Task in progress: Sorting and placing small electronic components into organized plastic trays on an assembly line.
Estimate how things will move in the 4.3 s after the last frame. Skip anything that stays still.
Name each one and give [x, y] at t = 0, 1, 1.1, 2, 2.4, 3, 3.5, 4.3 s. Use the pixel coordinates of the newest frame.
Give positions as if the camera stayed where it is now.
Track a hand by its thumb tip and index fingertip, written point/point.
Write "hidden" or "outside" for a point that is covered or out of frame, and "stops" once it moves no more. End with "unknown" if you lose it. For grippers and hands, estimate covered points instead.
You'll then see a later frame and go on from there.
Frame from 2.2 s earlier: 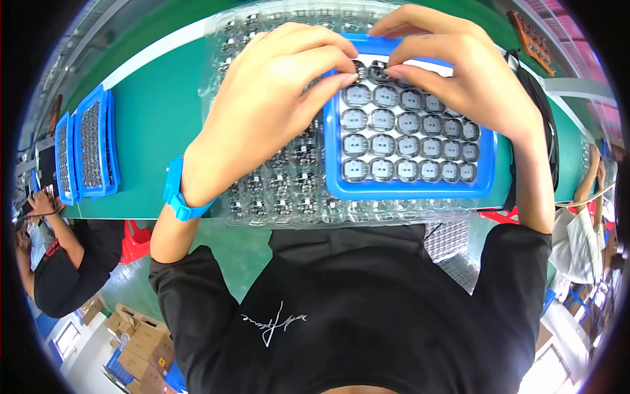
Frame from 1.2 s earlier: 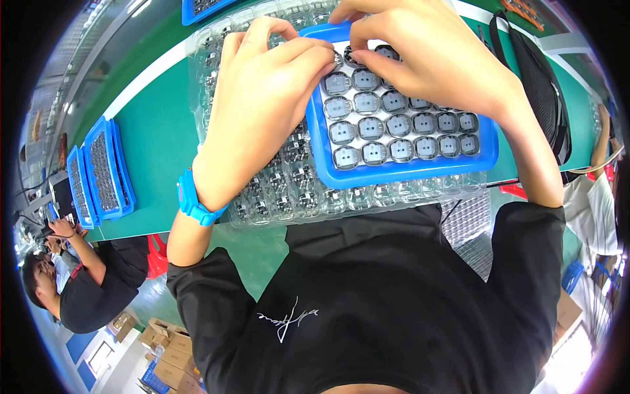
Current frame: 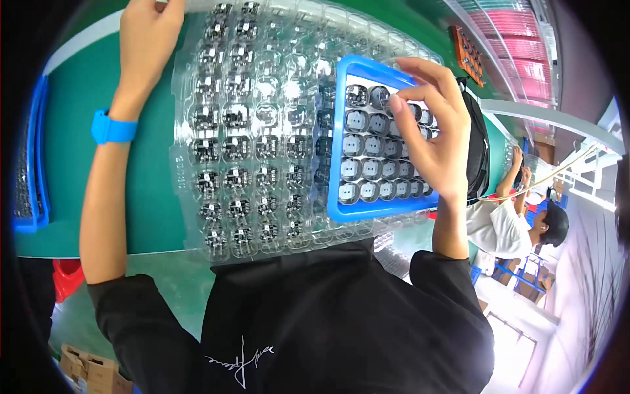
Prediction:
small round circuit board: hidden hidden hidden hidden hidden [270, 145] [359, 132] [373, 123]
small round circuit board: hidden hidden hidden hidden hidden [305, 150] [404, 119] [387, 125]
left hand: outside [177, 2]/[177, 8] [179, 1]/[180, 6] outside [264, 110]/[266, 104] [264, 155]/[265, 137] [322, 133]/[335, 124] [350, 129]/[362, 121]
right hand: [397, 101]/[400, 97] [394, 97]/[399, 94] [394, 98]/[399, 94] [390, 101]/[391, 90] [389, 108]/[396, 96] [325, 159]/[332, 146] [407, 129]/[412, 119] [396, 138]/[400, 130]

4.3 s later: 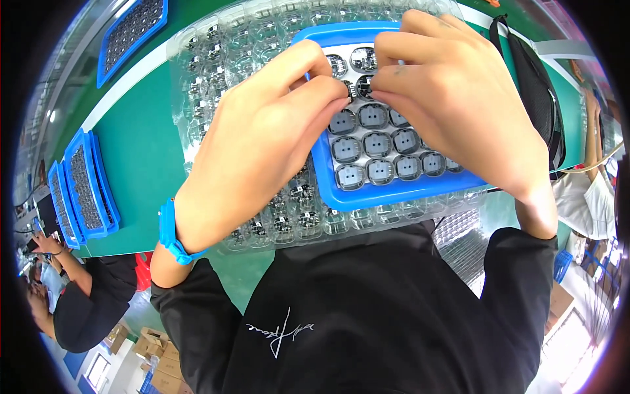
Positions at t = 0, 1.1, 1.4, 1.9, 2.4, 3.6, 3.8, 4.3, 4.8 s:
small round circuit board: hidden hidden hidden [275, 169] [341, 122] stops
small round circuit board: hidden hidden hidden [292, 166] [372, 116] stops
small round circuit board: hidden hidden hidden hidden hidden [270, 206] [277, 198] [350, 143] [346, 143]
small round circuit board: hidden hidden hidden hidden hidden [292, 197] [302, 198] [377, 139] [373, 141]
left hand: [332, 107]/[338, 93] [331, 104]/[334, 89] [279, 117]/[273, 91] [272, 185]/[263, 172] [324, 138]/[328, 125] [272, 215]/[268, 196] [267, 209]/[265, 200] [336, 165]/[343, 152] [336, 161]/[344, 150]
right hand: [398, 100]/[398, 88] [383, 97]/[378, 82] [363, 116]/[362, 94] [315, 168]/[318, 157] [399, 125]/[395, 111] [317, 207]/[321, 198] [341, 207]/[334, 197] [409, 157]/[405, 142] [402, 161]/[400, 150]

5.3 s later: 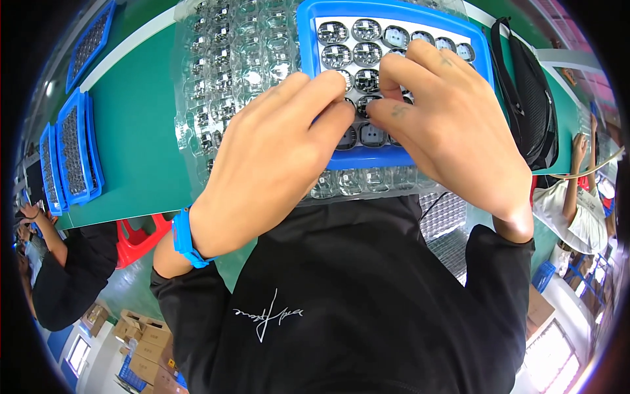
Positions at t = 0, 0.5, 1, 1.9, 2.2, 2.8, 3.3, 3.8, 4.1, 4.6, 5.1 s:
small round circuit board: hidden hidden [281, 187] [345, 134] [345, 130] [344, 123] stops
small round circuit board: hidden hidden [321, 186] [373, 133] [368, 133] [373, 136] stops
small round circuit board: hidden hidden hidden hidden hidden [198, 7] [400, 35] [396, 40] [396, 41] [396, 44] [394, 39]
small round circuit board: hidden hidden hidden hidden hidden outside [428, 43] [415, 41] [421, 40] [415, 42] [421, 42]
left hand: [333, 127]/[343, 111] [267, 182]/[267, 157] [273, 209]/[274, 192] [336, 151]/[342, 139] [338, 159]/[342, 140] [196, 5]/[192, 2] [377, 40]/[386, 28] [375, 44]/[383, 35] [374, 45]/[383, 37] [377, 50]/[384, 35] [195, 31]/[191, 20]
right hand: [390, 123]/[386, 113] [354, 183]/[337, 161] [350, 200]/[342, 185] [389, 154]/[389, 138] [390, 143]/[386, 127] outside [451, 50]/[447, 40] [437, 51]/[436, 37] [434, 39]/[438, 27] [430, 51]/[429, 40] [232, 8]/[233, 0]

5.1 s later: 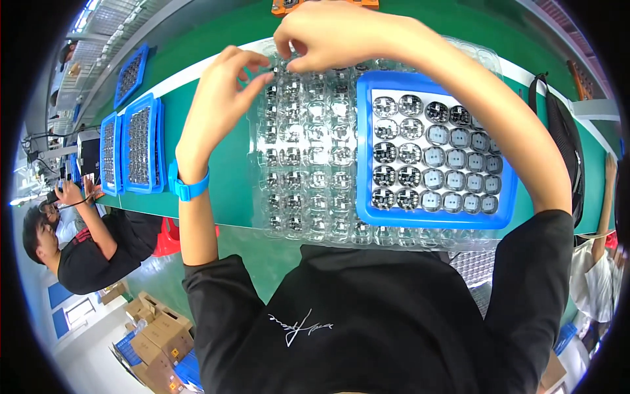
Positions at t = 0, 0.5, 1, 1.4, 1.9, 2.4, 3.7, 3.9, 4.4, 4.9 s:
small round circuit board: [273, 71] [342, 73] [446, 136] [441, 134] [434, 130] stops
small round circuit board: [288, 65] [412, 73] [459, 136] stops
small round circuit board: hidden hidden hidden hidden hidden [273, 89] [436, 153] [440, 153] [432, 152] [432, 152]
left hand: [270, 75]/[266, 63] [324, 82]/[325, 70] [431, 146]/[438, 137] [422, 143]/[434, 134] [376, 94]/[380, 84] [267, 97]/[264, 89] [415, 165]/[426, 157] [419, 168]/[430, 159] [302, 115]/[301, 95] [260, 110]/[255, 100]
right hand: [303, 62]/[304, 52] [433, 77]/[431, 66] [478, 153]/[477, 139] [469, 153]/[471, 139] [443, 106]/[447, 96] [276, 85]/[272, 69] [465, 175]/[470, 162] [467, 176]/[468, 161] [356, 105]/[360, 98] [345, 98]/[348, 86]

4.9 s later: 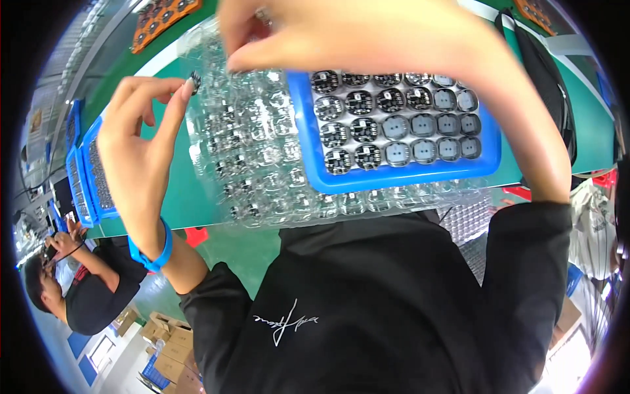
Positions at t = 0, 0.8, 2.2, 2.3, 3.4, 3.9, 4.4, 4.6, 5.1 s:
small round circuit board: [194, 83] [397, 119] hidden hidden [399, 122] stops
small round circuit board: hidden hidden hidden hidden [385, 146] [405, 150] [405, 148] [412, 145] [390, 152]
small round circuit board: hidden hidden hidden hidden [434, 136] [427, 149] [427, 147] [432, 144] hidden
left hand: [193, 96]/[186, 86] [383, 137]/[390, 125] [323, 101]/[324, 73] [278, 104]/[275, 79] [359, 157]/[368, 145] [384, 169]/[401, 157] [380, 166]/[398, 154] [384, 165]/[402, 149] [249, 169]/[251, 152]
right hand: [273, 55]/[276, 43] [443, 137]/[444, 123] [381, 106]/[371, 88] [348, 105]/[344, 86] [460, 155]/[457, 141] [451, 173]/[451, 155] [449, 167]/[450, 151] [452, 164]/[452, 149] [416, 153]/[407, 128]

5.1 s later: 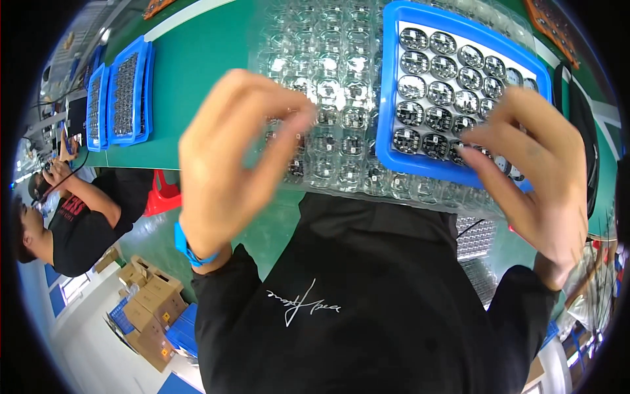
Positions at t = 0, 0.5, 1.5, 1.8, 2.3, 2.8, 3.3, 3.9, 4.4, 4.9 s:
blue plastic tray: [469, 101] [469, 101] [469, 101] [469, 101] [469, 101] [453, 104] [448, 89] stops
small round circuit board: hidden [248, 89] [507, 75] [505, 75] [504, 75] [496, 64] stops
small round circuit board: hidden hidden hidden hidden hidden hidden hidden hidden [351, 49] [504, 86]
small round circuit board: hidden hidden hidden hidden hidden hidden hidden hidden [525, 82] [517, 94]
left hand: [304, 125]/[315, 107] [253, 93]/[249, 81] [491, 78]/[497, 69] [487, 75]/[497, 68] [484, 73]/[492, 66] outside [382, 37]/outside [265, 140]/[262, 123] [312, 62]/[321, 45] [487, 88]/[498, 80]
right hand: [475, 158]/[477, 131] [303, 93]/[302, 86] [537, 105]/[534, 89] [535, 103]/[533, 87] [541, 110]/[540, 97] [523, 94]/[527, 82] [526, 82]/[530, 69] [306, 125]/[298, 111] [543, 108]/[545, 93] [541, 124]/[542, 107]

